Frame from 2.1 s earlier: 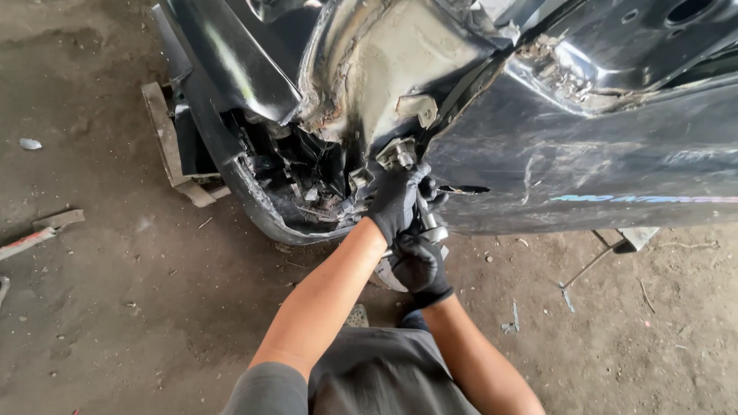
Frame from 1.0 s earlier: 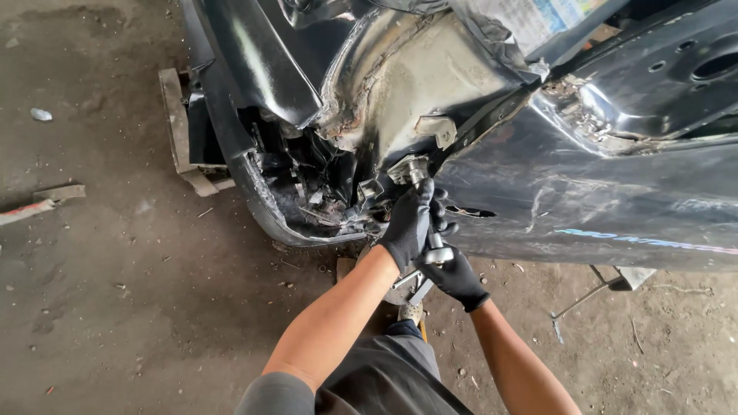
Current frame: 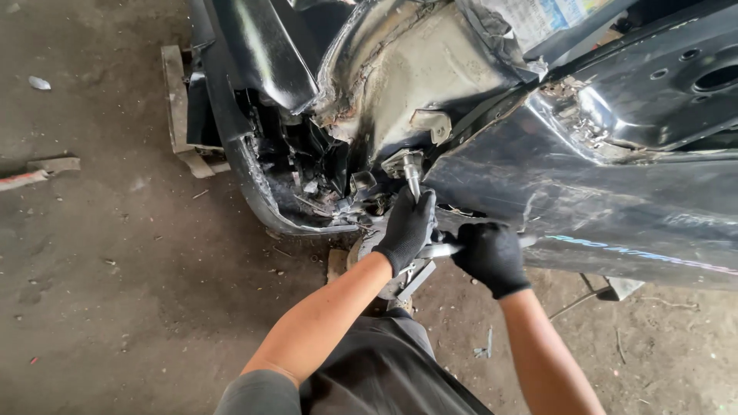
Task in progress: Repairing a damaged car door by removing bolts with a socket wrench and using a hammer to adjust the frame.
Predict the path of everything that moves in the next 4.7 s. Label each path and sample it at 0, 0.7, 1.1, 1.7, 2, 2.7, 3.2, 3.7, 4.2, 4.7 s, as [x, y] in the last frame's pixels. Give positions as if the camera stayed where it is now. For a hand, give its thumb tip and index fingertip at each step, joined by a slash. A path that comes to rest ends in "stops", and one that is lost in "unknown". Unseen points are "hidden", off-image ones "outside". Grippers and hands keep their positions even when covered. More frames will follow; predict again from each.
ratchet socket wrench with extension and gray-yellow handle: [439, 250] [444, 252] [438, 255] [432, 272] [427, 261] [416, 257] [415, 258] [423, 253] [418, 253] [414, 255]
left hand: [435, 194]/[431, 198] [430, 195]/[441, 209] [434, 194]/[440, 209] [414, 219]/[420, 226] [410, 208]/[423, 215] [413, 197]/[418, 210] [417, 204]/[415, 208] [420, 205]/[420, 207] [417, 214]/[418, 216] [417, 219]/[410, 221]
right hand: [450, 250]/[457, 243] [444, 255]/[444, 252] [422, 266]/[419, 256] [443, 275]/[441, 265] [442, 263]/[445, 255] [390, 261]/[397, 232] [388, 260]/[402, 232] [401, 252]/[414, 225] stops

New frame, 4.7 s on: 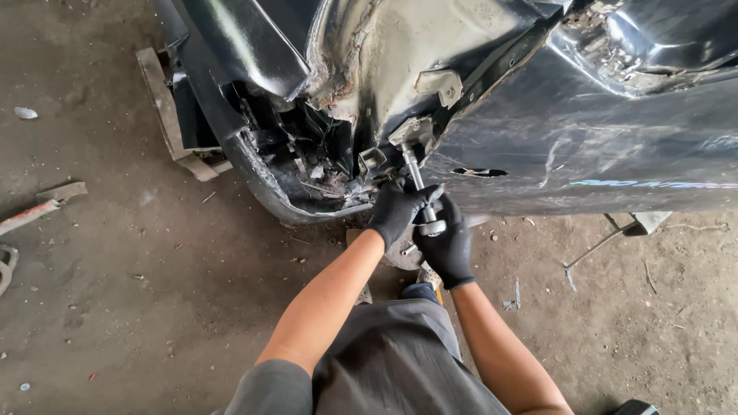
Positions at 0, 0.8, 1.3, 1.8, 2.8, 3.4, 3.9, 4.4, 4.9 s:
left hand: [433, 190]/[425, 193] [426, 190]/[434, 183] [428, 190]/[433, 189] [430, 182]/[429, 182] stops
right hand: [420, 226]/[433, 200] [410, 233]/[408, 211] [413, 230]/[410, 217] [416, 226]/[414, 212] [415, 225]/[427, 200] [409, 223]/[423, 191] [415, 224]/[434, 198] [415, 221]/[432, 195] [429, 217]/[446, 189]

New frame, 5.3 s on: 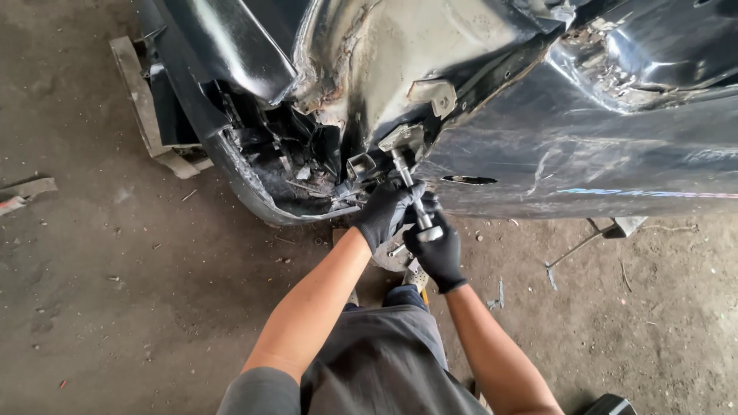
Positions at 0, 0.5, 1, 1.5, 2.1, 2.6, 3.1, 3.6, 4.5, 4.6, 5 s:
ratchet socket wrench with extension and gray-yellow handle: [430, 233] [429, 235] [425, 230] [428, 231] [434, 231] [433, 241] [417, 243] [420, 239] [431, 234] stops
left hand: [422, 185]/[422, 184] [421, 189]/[420, 187] [420, 177]/[426, 189] [421, 173]/[425, 188] [422, 174]/[427, 188] [425, 188]/[431, 200] [401, 175]/[414, 195] [391, 170]/[403, 197] [398, 171]/[410, 194] [396, 169]/[409, 194] [396, 169]/[416, 190]
right hand: [411, 227]/[420, 208] [398, 231]/[408, 213] [414, 233]/[422, 211] [403, 236]/[408, 219] [413, 227]/[428, 210] [413, 241]/[425, 215] [421, 236]/[423, 216] [433, 223]/[428, 201] [454, 238]/[449, 219] [465, 233]/[463, 216] [464, 230]/[456, 209]

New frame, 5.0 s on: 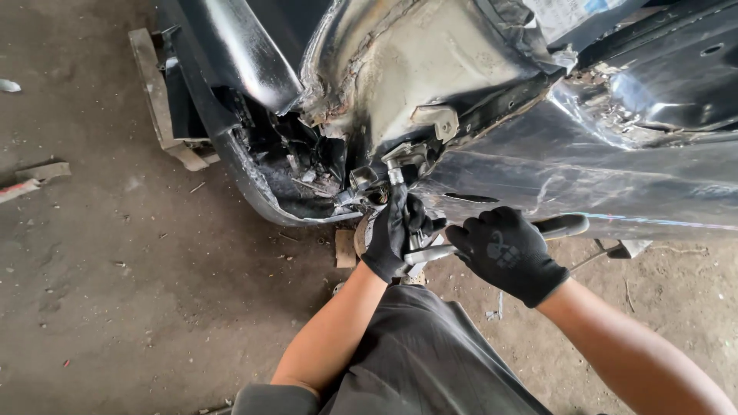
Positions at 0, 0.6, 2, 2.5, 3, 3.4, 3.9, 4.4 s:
ratchet socket wrench with extension and gray-yellow handle: [432, 252] [446, 250] [426, 259] [428, 257] [427, 257] [414, 256] [414, 265] [407, 268]
left hand: [398, 186]/[416, 207] [402, 186]/[418, 208] [405, 184]/[423, 201] [402, 182]/[421, 197] [403, 185]/[421, 198] [415, 199]/[419, 199] stops
right hand: [460, 252]/[454, 231] [597, 219]/[552, 211] [420, 264]/[415, 258] [423, 269]/[440, 247] [425, 270]/[408, 262] [403, 279]/[403, 264] [411, 281]/[435, 243] [408, 271]/[418, 248]

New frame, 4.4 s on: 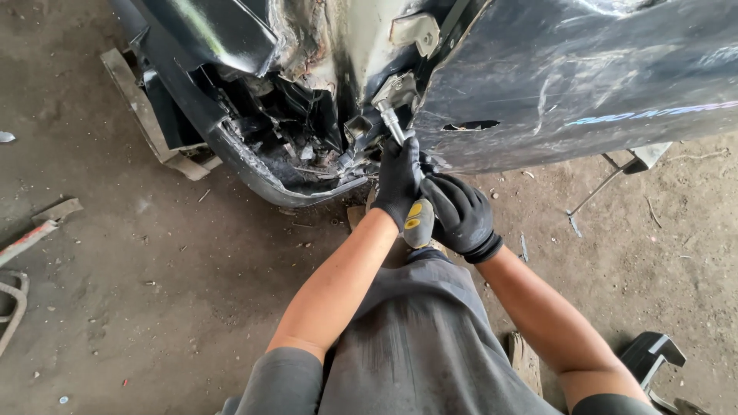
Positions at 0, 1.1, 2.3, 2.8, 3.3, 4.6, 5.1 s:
ratchet socket wrench with extension and gray-yellow handle: [421, 205] [448, 185] [443, 187] [441, 195] [456, 192] [460, 188] [457, 186]
left hand: [414, 137]/[415, 134] [412, 130]/[422, 141] [395, 123]/[425, 136] [400, 131]/[422, 139] [422, 130]/[435, 139] [416, 105]/[434, 120] [417, 94]/[442, 102]
right hand: [423, 205]/[427, 177] [526, 136]/[522, 133] [514, 125]/[509, 136] [416, 197]/[418, 173] [492, 161]/[497, 148] [399, 222]/[394, 188] [393, 228]/[372, 188]

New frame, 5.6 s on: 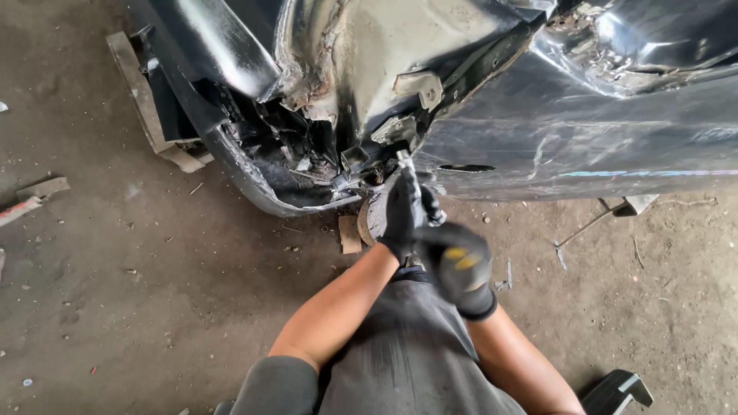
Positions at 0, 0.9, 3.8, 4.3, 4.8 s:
ratchet socket wrench with extension and gray-yellow handle: [434, 240] [437, 222] outside [448, 350] [467, 308]
left hand: [405, 171]/[427, 179] [403, 157]/[410, 173] outside [440, 314]/[443, 328] [447, 274]/[451, 276]
right hand: [418, 248]/[421, 233] [501, 186]/[501, 184] outside [499, 398]/[482, 366] [534, 324]/[526, 303]

